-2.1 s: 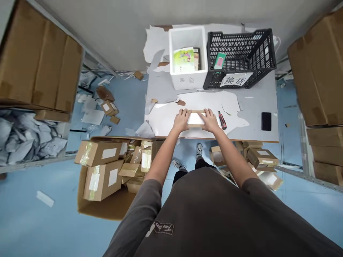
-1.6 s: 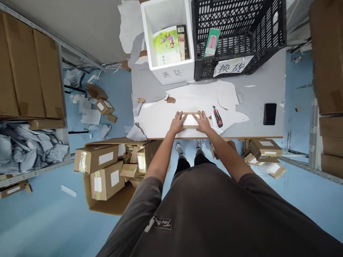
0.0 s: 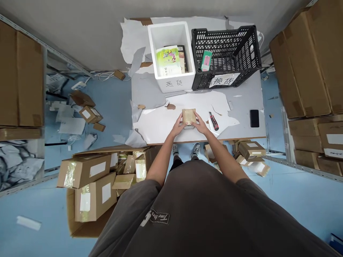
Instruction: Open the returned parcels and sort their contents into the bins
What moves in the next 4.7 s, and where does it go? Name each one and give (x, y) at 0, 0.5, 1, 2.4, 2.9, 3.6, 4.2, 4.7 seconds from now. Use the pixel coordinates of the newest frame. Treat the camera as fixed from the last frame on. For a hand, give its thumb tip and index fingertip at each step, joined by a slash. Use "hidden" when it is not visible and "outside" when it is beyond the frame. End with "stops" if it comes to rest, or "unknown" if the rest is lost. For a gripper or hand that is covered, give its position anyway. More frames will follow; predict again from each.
small taped cardboard parcel: (189, 118) (190, 120) (188, 114) (183, 123) (186, 122) (185, 123) (185, 122) (188, 123)
red and black utility knife: (214, 121) (214, 121) (214, 121) (214, 121) (196, 114) (183, 116) (188, 123) (198, 133)
left hand: (188, 122)/(183, 111) (186, 121)/(182, 112) (189, 125)/(182, 116) (184, 132)/(174, 115) (189, 131)/(177, 115) (190, 129)/(179, 115) stops
right hand: (191, 122)/(195, 111) (192, 123)/(196, 110) (190, 124)/(195, 112) (213, 121)/(214, 120) (196, 115)/(195, 111) (182, 119)/(185, 117) (187, 131)/(190, 124) (199, 136)/(199, 133)

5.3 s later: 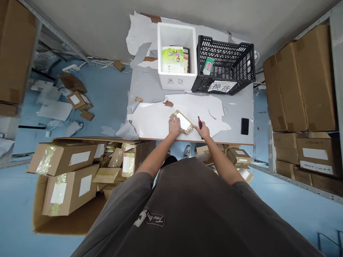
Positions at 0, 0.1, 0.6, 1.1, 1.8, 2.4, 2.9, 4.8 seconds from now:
small taped cardboard parcel: (183, 122) (182, 121) (180, 122) (180, 122) (176, 124) stops
red and black utility knife: (200, 125) (196, 121) (193, 121) (192, 120) (195, 129) (196, 133) (198, 132) (200, 127)
left hand: (186, 130)/(180, 118) (184, 130)/(185, 123) (182, 129)/(185, 126) (181, 129)/(185, 127) (179, 131)/(183, 126) (179, 131)/(183, 124) (181, 127)/(182, 118) (181, 124)/(181, 119)
right hand: (195, 127)/(200, 124) (191, 124)/(196, 121) (188, 124)/(192, 120) (188, 124)/(191, 120) (191, 127)/(191, 129) (189, 131)/(192, 134) (198, 129)/(196, 132) (197, 127)/(198, 126)

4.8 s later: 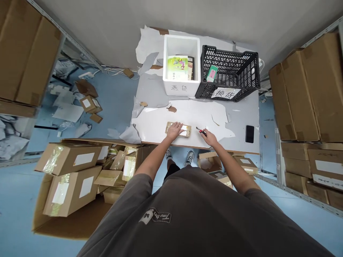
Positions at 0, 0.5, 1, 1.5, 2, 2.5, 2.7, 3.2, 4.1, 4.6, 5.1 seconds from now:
small taped cardboard parcel: (178, 130) (175, 129) (176, 128) (170, 130) stops
red and black utility knife: (203, 133) (188, 122) (188, 134) (184, 124) (189, 134) (189, 139) (193, 136) (190, 135) (189, 132) (195, 129) (199, 129)
left hand: (184, 130)/(183, 125) (174, 130)/(170, 126) (173, 136)/(179, 135) (175, 138)/(176, 133) (174, 138)/(176, 132) (176, 134)/(176, 127) (175, 132)/(175, 123) (176, 131)/(178, 124) (176, 130)/(177, 126) (176, 129)/(176, 126) (176, 129)/(172, 124)
right hand: (200, 133)/(201, 132) (181, 122)/(187, 122) (181, 134)/(187, 134) (179, 126)/(183, 125) (184, 135)/(187, 136) (186, 140)/(189, 141) (191, 137)/(192, 138) (188, 135)/(188, 136) (187, 133)/(187, 131) (193, 129)/(193, 128) unknown

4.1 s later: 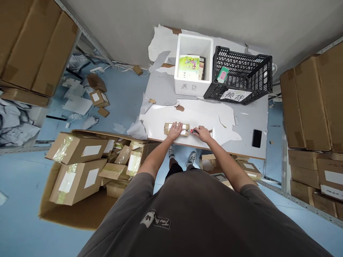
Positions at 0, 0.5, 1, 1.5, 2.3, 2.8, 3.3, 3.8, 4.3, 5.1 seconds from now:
red and black utility knife: (196, 132) (202, 129) (206, 130) (209, 131) stops
left hand: (183, 129)/(183, 124) (183, 128)/(183, 124) (182, 128)/(179, 123) (181, 128)/(179, 124) (173, 133)/(175, 132) (177, 135)/(176, 135) (175, 136)/(174, 136) (175, 144)/(174, 142) (175, 143)/(176, 142) (177, 144)/(177, 141)
right hand: (193, 133)/(193, 131) (199, 129)/(200, 128) unknown

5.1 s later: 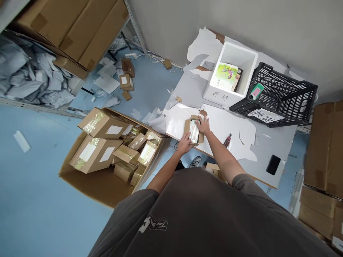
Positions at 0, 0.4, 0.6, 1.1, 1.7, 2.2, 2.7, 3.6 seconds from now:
small taped cardboard parcel: (194, 131) (194, 129) (194, 130) (195, 129) (196, 129) (194, 129) (193, 130) (189, 123)
white packing paper piece: (194, 131) (194, 131) (194, 131) (194, 126) (194, 126) (195, 126) (197, 119) (191, 101)
left hand: (192, 145)/(193, 143) (201, 140)/(189, 128) (197, 138)/(187, 129) unknown
right hand: (196, 120)/(199, 116) (199, 123)/(204, 117) (196, 133)/(198, 131) (190, 130)/(197, 129) (191, 128)/(195, 130) (191, 130)/(193, 129) (197, 123)/(196, 124) (193, 99)/(201, 91)

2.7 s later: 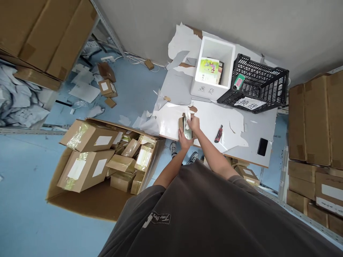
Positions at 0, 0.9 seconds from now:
small taped cardboard parcel: (186, 127) (181, 121)
white packing paper piece: (188, 116) (180, 99)
left hand: (194, 136)/(180, 127) (186, 131)/(173, 118)
right hand: (189, 120)/(188, 121) (181, 97)/(188, 88)

